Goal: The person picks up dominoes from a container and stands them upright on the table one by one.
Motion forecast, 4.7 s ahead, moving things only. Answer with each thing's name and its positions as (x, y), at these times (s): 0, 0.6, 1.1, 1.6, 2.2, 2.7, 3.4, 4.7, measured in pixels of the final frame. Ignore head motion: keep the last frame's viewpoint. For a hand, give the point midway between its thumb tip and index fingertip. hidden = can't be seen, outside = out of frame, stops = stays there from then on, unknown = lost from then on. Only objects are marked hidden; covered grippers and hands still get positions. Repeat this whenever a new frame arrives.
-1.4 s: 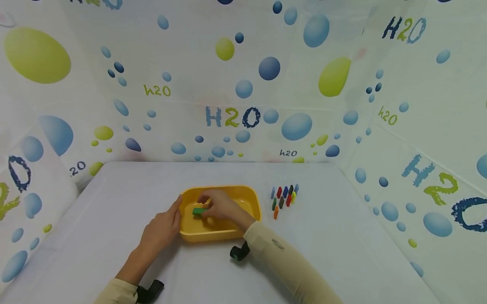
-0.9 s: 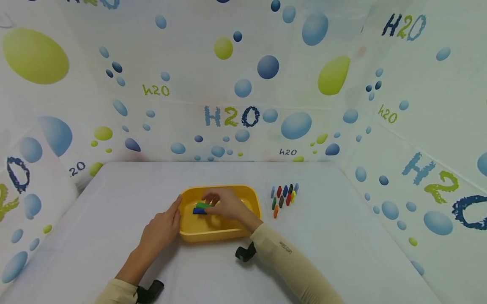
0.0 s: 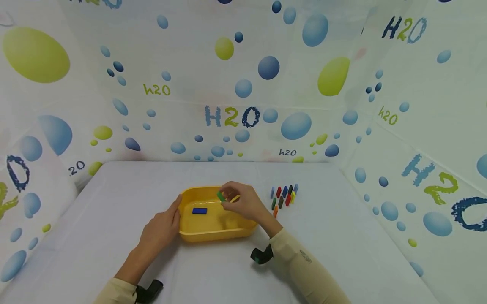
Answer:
green domino: (221, 197) (242, 195) (256, 194) (265, 194) (276, 195) (283, 199) (285, 207) (283, 211)
right hand: (215, 198) (234, 196) (249, 196) (258, 196) (268, 197) (274, 202) (278, 210) (279, 211)

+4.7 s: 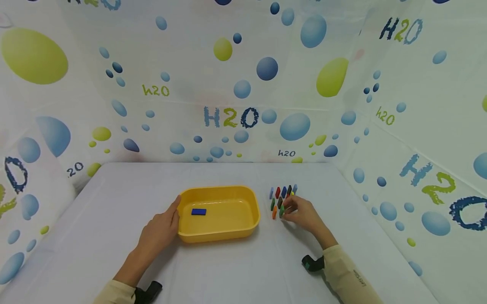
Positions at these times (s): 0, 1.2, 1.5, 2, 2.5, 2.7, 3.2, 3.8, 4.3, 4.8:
blue domino: (199, 212) (199, 212) (199, 212) (199, 212) (199, 212) (199, 212) (198, 214) (199, 222) (197, 219) (197, 209)
right hand: (278, 212) (222, 198) (212, 199) (199, 206) (196, 207) (195, 209) (194, 213) (193, 221) (193, 219) (192, 214)

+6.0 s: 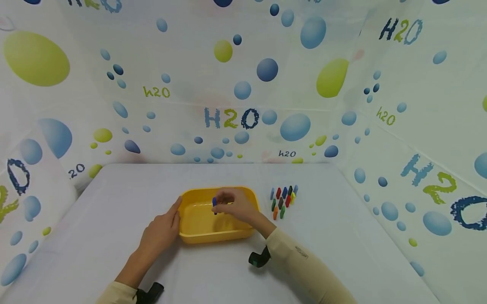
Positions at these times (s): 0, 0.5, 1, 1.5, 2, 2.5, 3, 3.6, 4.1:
blue domino: (215, 203) (229, 201) (241, 199) (254, 197) (268, 193) (283, 194) (291, 197) (292, 202) (291, 208)
right hand: (207, 206) (221, 202) (233, 199) (245, 198) (260, 194) (275, 195) (283, 198) (284, 204) (284, 209)

